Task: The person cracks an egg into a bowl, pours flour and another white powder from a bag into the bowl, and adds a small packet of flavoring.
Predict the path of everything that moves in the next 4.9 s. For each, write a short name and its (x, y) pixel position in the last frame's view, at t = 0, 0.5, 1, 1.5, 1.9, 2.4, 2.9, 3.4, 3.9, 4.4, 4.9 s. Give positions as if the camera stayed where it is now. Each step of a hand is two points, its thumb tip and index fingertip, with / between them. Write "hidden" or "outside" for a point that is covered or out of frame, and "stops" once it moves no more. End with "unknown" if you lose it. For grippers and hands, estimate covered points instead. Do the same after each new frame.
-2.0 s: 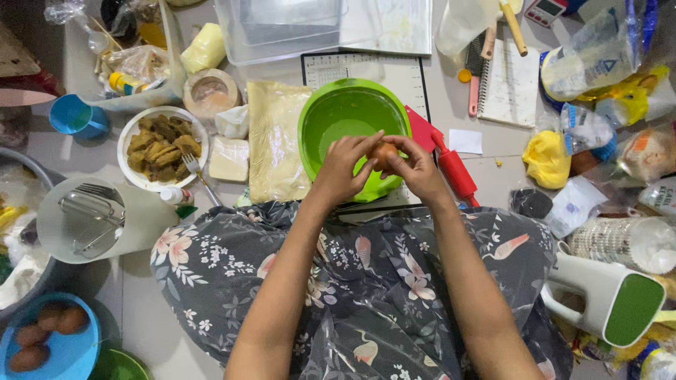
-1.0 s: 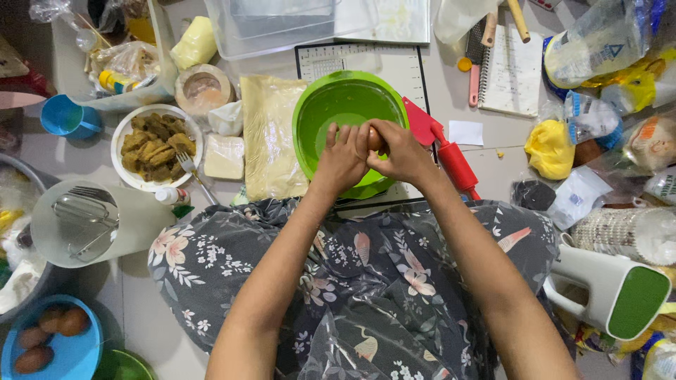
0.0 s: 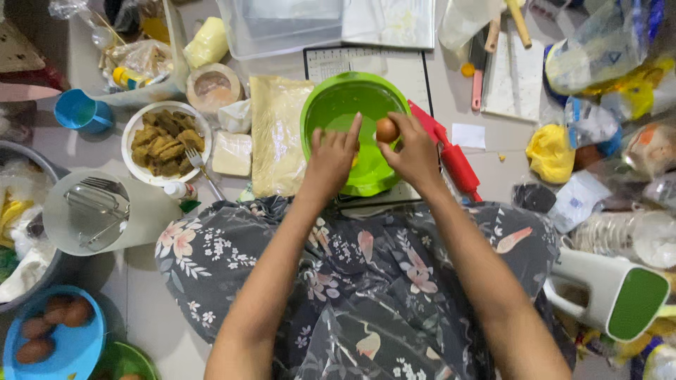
brown egg: (387, 130) (357, 152) (205, 234) outside stops
left hand: (352, 148)/(360, 114) (342, 177)/(334, 137) (182, 275)/(158, 270) (112, 379)/outside (244, 245)/(214, 224) (341, 224)/(349, 206) (373, 215)/(371, 197) (373, 213)/(370, 202) (372, 212)/(369, 200) (380, 213)/(382, 196) (466, 233)/(485, 220)
right hand: (383, 143)/(388, 117) (348, 163)/(359, 142) (222, 238)/(212, 217) (177, 296)/(170, 285) (280, 261)/(275, 246) (418, 223)/(419, 209) (417, 217)/(417, 208) (412, 211)/(413, 202) (413, 211)/(413, 202) (431, 214)/(434, 203) outside

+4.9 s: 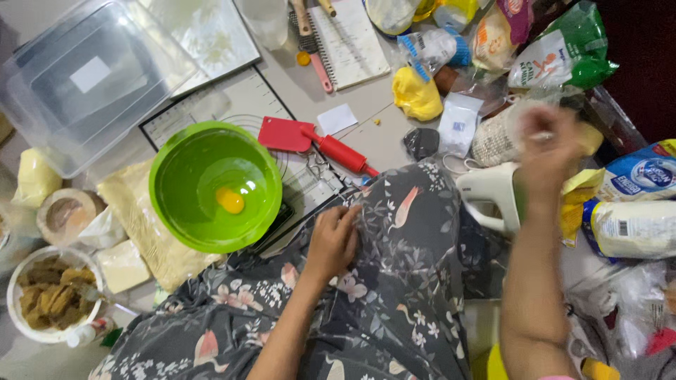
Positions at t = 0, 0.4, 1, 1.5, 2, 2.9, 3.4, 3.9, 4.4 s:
green and white flour bag: (560, 53) (565, 61) (504, 136) (376, 291) (293, 225) (272, 220) (275, 214) (280, 218) (287, 210)
left hand: (352, 226)/(358, 207) (363, 205)/(365, 186) (370, 239)/(362, 207) outside/(308, 291) (281, 287)/(305, 277) (222, 265)/(265, 241) (215, 262)/(261, 234) (218, 251)/(258, 225) (240, 244)/(276, 225)
right hand: (527, 120)/(532, 114) (604, 57)/(614, 64) unknown

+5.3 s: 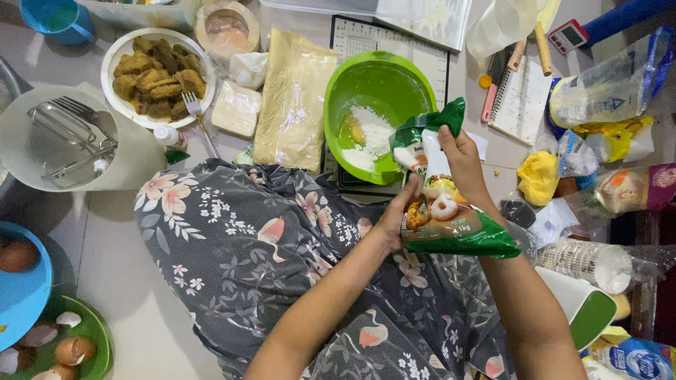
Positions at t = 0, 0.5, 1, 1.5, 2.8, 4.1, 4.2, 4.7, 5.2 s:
green and white flour bag: (446, 188) (445, 187) (445, 182) (448, 183) (444, 187) (443, 170) (446, 175) (450, 178) (446, 188)
left hand: (419, 164)/(454, 184) (442, 150)/(437, 176) (426, 156)/(418, 156) (436, 157)/(420, 156) (428, 164)/(408, 162) (445, 186)/(441, 178) (447, 186)/(446, 174) (447, 193)/(449, 193) (437, 196)/(435, 189)
right hand: (444, 129)/(435, 140) (420, 136)/(421, 140) (442, 127)/(439, 138) (438, 126)/(434, 137) (449, 131)/(441, 140) (413, 128)/(431, 130) (423, 127)/(426, 135) (407, 133)/(438, 125) (405, 154)/(406, 144)

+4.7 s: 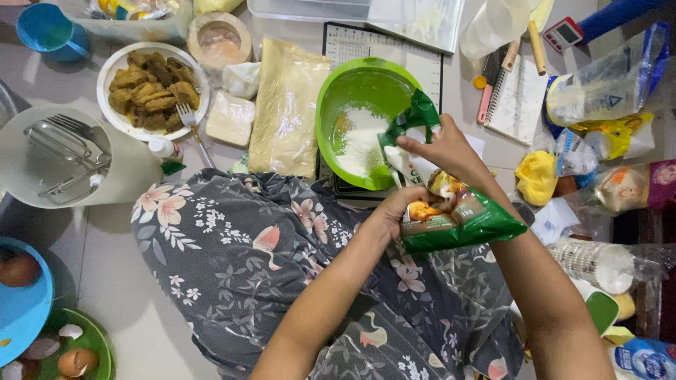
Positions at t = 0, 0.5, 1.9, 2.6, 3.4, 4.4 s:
green and white flour bag: (441, 184) (439, 193) (435, 184) (437, 192) (441, 186) (433, 194)
left hand: (440, 198)/(442, 198) (431, 201)/(430, 194) (411, 172)/(427, 180) (449, 147)/(447, 163) (446, 198)/(452, 195) (441, 163)/(438, 173)
right hand: (395, 141)/(428, 132) (397, 160)/(398, 151) (423, 124)/(418, 133) (395, 160)/(395, 152) (387, 143)/(404, 119) (408, 148)/(410, 147)

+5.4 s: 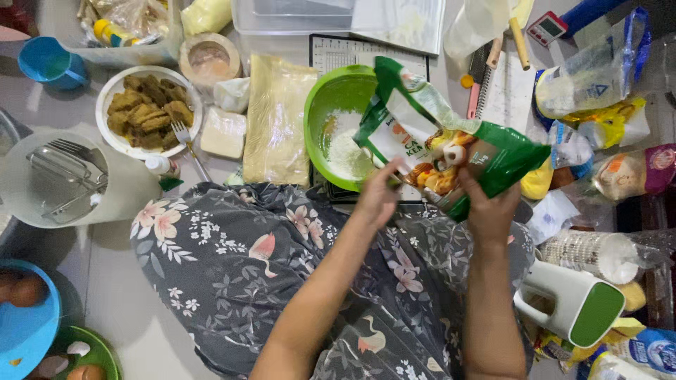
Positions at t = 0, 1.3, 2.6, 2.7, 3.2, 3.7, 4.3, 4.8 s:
green and white flour bag: (441, 139) (436, 111) (424, 113) (419, 114) (418, 121) (423, 118) (419, 123) (427, 120)
left hand: (399, 158)/(398, 158) (377, 83)/(383, 93) (377, 96)/(385, 78) (371, 90)/(386, 78) (368, 86)/(382, 86) (373, 88)/(384, 87) (371, 93)/(385, 89) (379, 87)/(400, 86)
right hand: (455, 171)/(480, 163) (457, 91)/(473, 90) (439, 103)/(458, 99) (435, 103)/(456, 99) (434, 117)/(478, 85) (443, 111)/(476, 91) (436, 125)/(460, 122) (450, 118)/(491, 89)

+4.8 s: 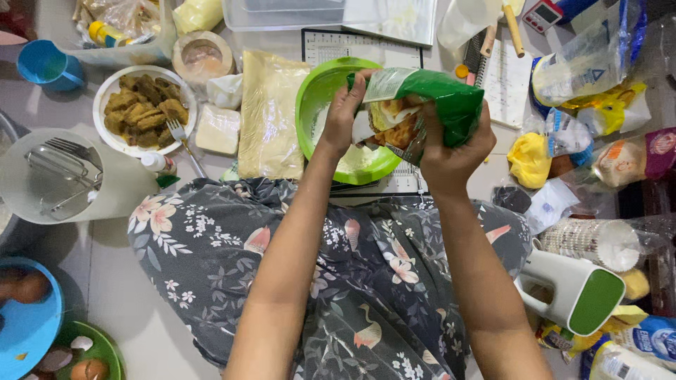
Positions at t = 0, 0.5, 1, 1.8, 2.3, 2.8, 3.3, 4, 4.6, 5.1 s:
green and white flour bag: (410, 109) (408, 117) (437, 148) (424, 213) (417, 202) (419, 193) (423, 202) (415, 201) (457, 188) outside
left hand: (362, 77)/(385, 76) (358, 79)/(379, 71) (389, 158)/(410, 160) (417, 203)/(413, 185) (394, 160)/(399, 164) (374, 167)/(396, 174) (395, 175)/(395, 170) (382, 161)/(391, 162) (445, 206)/(440, 172) (511, 190)/(515, 158)
right hand: (430, 105)/(470, 75) (423, 120)/(445, 121) (481, 175)/(497, 178) (362, 165)/(401, 152) (373, 154)/(391, 160) (386, 117)/(399, 132) (386, 138)/(386, 132) (383, 134)/(384, 129) (524, 158)/(508, 158) outside

